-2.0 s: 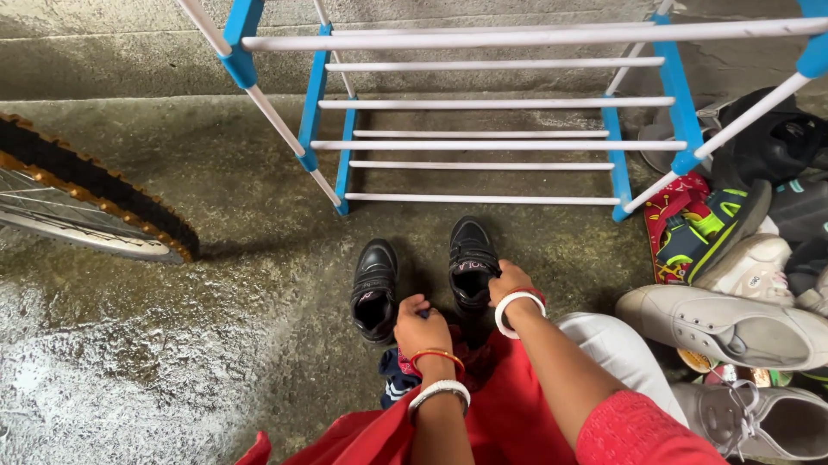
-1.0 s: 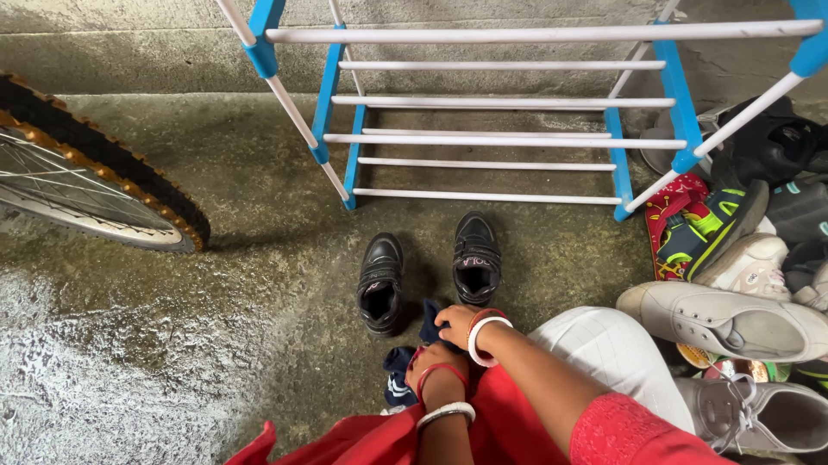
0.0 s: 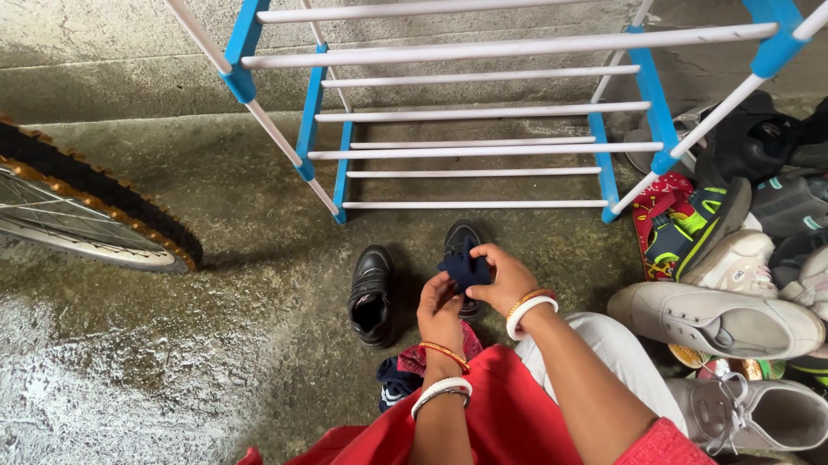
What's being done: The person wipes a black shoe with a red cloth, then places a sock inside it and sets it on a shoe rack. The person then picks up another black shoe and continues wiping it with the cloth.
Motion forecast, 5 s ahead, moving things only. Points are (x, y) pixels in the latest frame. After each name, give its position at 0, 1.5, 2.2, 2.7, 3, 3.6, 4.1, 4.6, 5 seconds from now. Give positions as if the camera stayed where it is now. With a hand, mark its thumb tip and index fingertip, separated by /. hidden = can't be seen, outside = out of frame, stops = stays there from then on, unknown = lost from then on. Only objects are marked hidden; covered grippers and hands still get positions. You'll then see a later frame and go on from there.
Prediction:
black strap shoe: (463, 248) (463, 248) (463, 248) (465, 267) (460, 268) (487, 273) (626, 227) (802, 49) outside
navy sock: (466, 267) (457, 278) (462, 280) (465, 290) (466, 287) (491, 287) (603, 254) (750, 88) (723, 0)
left hand: (458, 297)/(451, 274) (460, 324)/(456, 284) (470, 333)/(459, 286) (466, 327)/(443, 291) (462, 303)/(435, 284) (466, 284)/(448, 274) (575, 244)/(549, 224) (748, 128)/(693, 86) (753, 75)/(687, 58)
right hand: (469, 292)/(473, 257) (480, 301)/(465, 278) (480, 289)/(477, 282) (481, 296)/(495, 278) (486, 291)/(493, 276) (516, 293)/(521, 266) (607, 310)/(639, 268) (751, 158)/(803, 118) (720, 47)/(776, 12)

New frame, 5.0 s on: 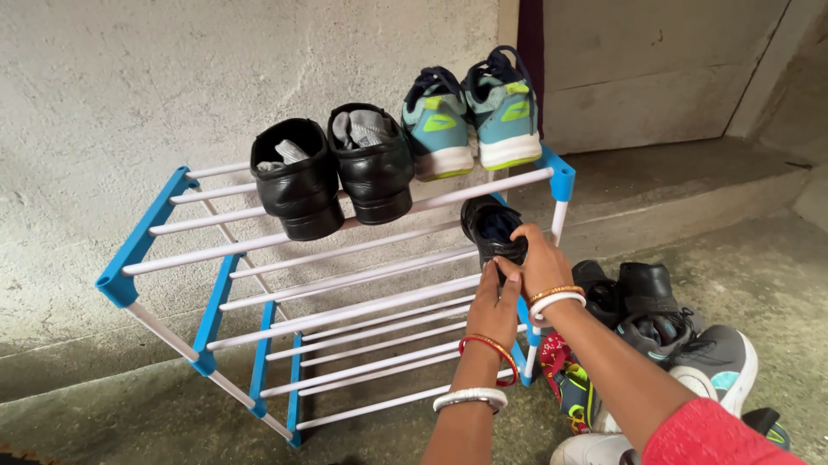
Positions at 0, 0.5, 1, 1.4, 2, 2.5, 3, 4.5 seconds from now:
left hand: (515, 275)/(490, 262) (505, 265)/(484, 264) (479, 312)/(447, 295) (418, 364)/(385, 354) outside outside outside outside
right hand: (497, 259)/(519, 236) (494, 258)/(512, 231) (505, 308)/(535, 262) (449, 377)/(468, 325) (382, 455)/(383, 404) outside outside outside

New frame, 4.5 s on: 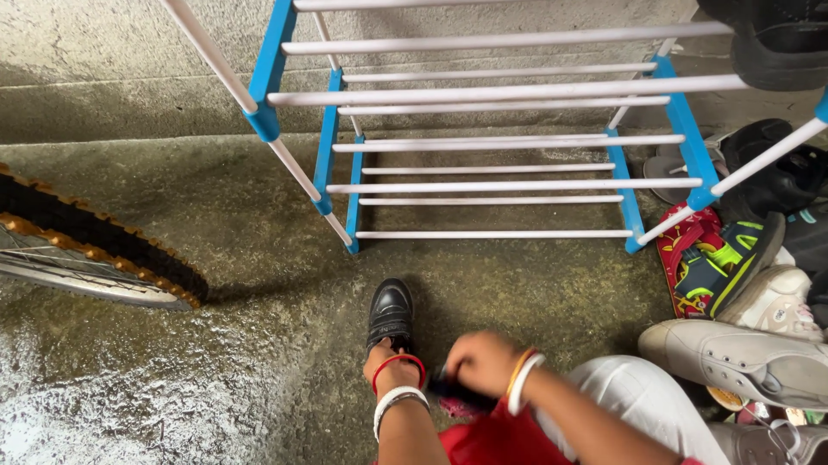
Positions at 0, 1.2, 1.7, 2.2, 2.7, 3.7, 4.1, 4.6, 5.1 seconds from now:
black strap shoe: (389, 323) (466, 273) (639, 270) hidden (648, 219) (614, 196) (569, 225) (591, 203) (573, 164)
red patterned cloth: (458, 406) (465, 391) (694, 291) (770, 168) (629, 210) (684, 152) (613, 135) (608, 102) (642, 140)
navy sock with white stripes: (453, 386) (553, 362) stops
left hand: (383, 343)/(387, 342) (411, 261)/(415, 249) (483, 236)/(478, 225) (652, 250)/(656, 217) (591, 240)/(605, 236) (583, 238)/(569, 225) (552, 216)/(525, 208) (537, 193)/(519, 193) (483, 186)/(491, 166)
right hand: (461, 370)/(452, 373) (483, 390)/(472, 372) (710, 306)/(729, 261) (726, 229)/(728, 159) (682, 234)/(661, 175) (723, 152)/(709, 116) (645, 155)/(621, 109) (660, 134)/(645, 84) (670, 173)/(656, 133)

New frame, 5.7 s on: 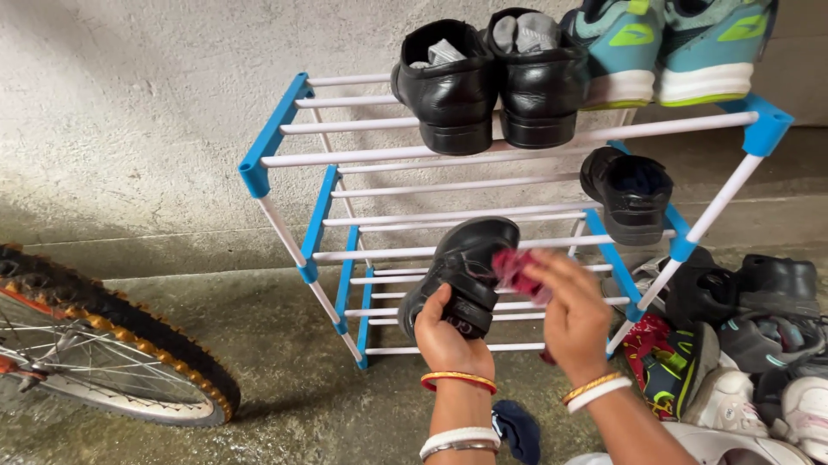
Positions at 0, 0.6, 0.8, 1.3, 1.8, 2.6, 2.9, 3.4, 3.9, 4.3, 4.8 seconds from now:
black strap shoe: (462, 276) (453, 290) (439, 292) (462, 304) (470, 294) (460, 273) (466, 268) (461, 270) (452, 277) (456, 273) (462, 273)
red patterned cloth: (520, 273) (530, 256) (557, 244) (498, 268) (542, 250) (471, 258) (519, 250) (512, 257) (484, 252) (536, 229) (548, 268)
left hand: (440, 289)/(448, 276) (454, 290)/(454, 286) (438, 293)/(441, 297) (462, 294)/(468, 292) (468, 293)/(468, 299) (507, 301)/(511, 303) (504, 298)/(500, 312) (500, 302)/(499, 309) (481, 284)/(474, 291) (466, 284)/(463, 281) (444, 285)/(445, 273)
right hand: (555, 288)/(528, 266) (564, 277)/(534, 249) (596, 257)/(568, 231) (525, 266)/(499, 250) (548, 274)/(542, 244) (509, 281)/(475, 257) (556, 270)/(519, 240) (548, 282)/(517, 249) (518, 283)/(487, 251) (565, 263)/(538, 219) (554, 272)/(543, 236)

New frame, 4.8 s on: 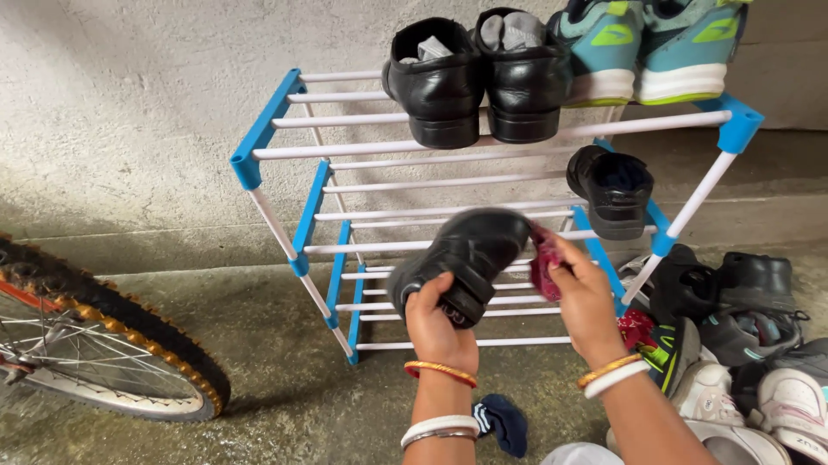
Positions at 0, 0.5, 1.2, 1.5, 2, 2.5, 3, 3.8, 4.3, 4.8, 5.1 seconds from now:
black strap shoe: (461, 265) (493, 270) (457, 244) (445, 244) (450, 254) (471, 261) (471, 267) (468, 257) (454, 268) (460, 277) (465, 276)
red patterned cloth: (545, 262) (483, 236) (448, 264) (494, 279) (478, 291) (496, 239) (512, 231) (539, 258) (517, 258) (511, 269) (555, 252)
left hand: (442, 276)/(443, 265) (514, 291)/(503, 274) (437, 269)/(447, 255) (404, 269)/(423, 251) (410, 281)/(431, 259) (425, 280)/(446, 262) (425, 286)/(448, 264) (414, 275)/(446, 256) (456, 269)/(455, 278) (480, 280)/(481, 287) (492, 288)/(489, 299)
right hand: (550, 266)/(541, 231) (516, 257)/(487, 224) (484, 291)/(456, 259) (522, 301)/(493, 270) (506, 320)/(483, 286) (511, 279)/(499, 240) (535, 271)/(532, 228) (541, 294)/(542, 257) (551, 290)/(534, 254) (540, 305)/(520, 279) (588, 278)/(561, 243)

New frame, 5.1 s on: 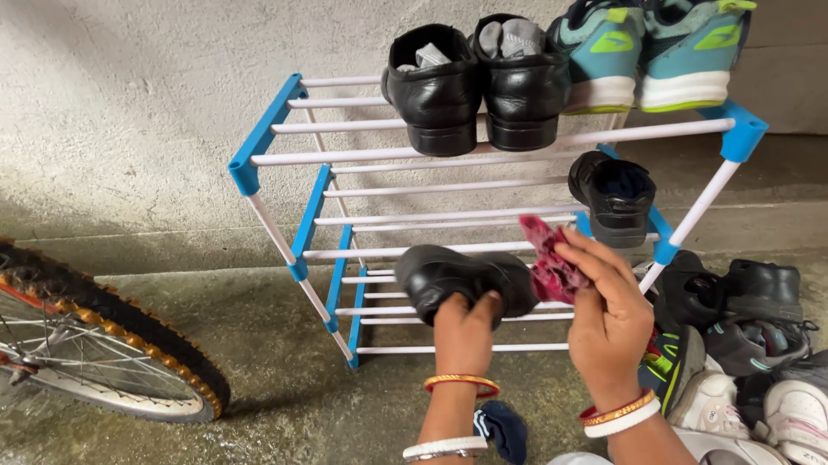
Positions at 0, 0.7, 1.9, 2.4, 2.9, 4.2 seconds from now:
black strap shoe: (463, 283) (483, 286) (480, 269) (469, 272) (474, 284) (494, 274)
red patterned cloth: (551, 261) (495, 266) (539, 284) (514, 269) (492, 270) (557, 229)
left hand: (490, 295)/(487, 306) (518, 322)/(519, 322) (513, 303)/(506, 312) (513, 303)/(505, 314) (487, 282)/(495, 303) (503, 285)/(499, 266)
right hand: (584, 287)/(557, 252) (542, 290)/(511, 260) (562, 304)/(549, 266) (534, 298)/(519, 267) (527, 307)/(507, 272) (560, 249)/(559, 213)

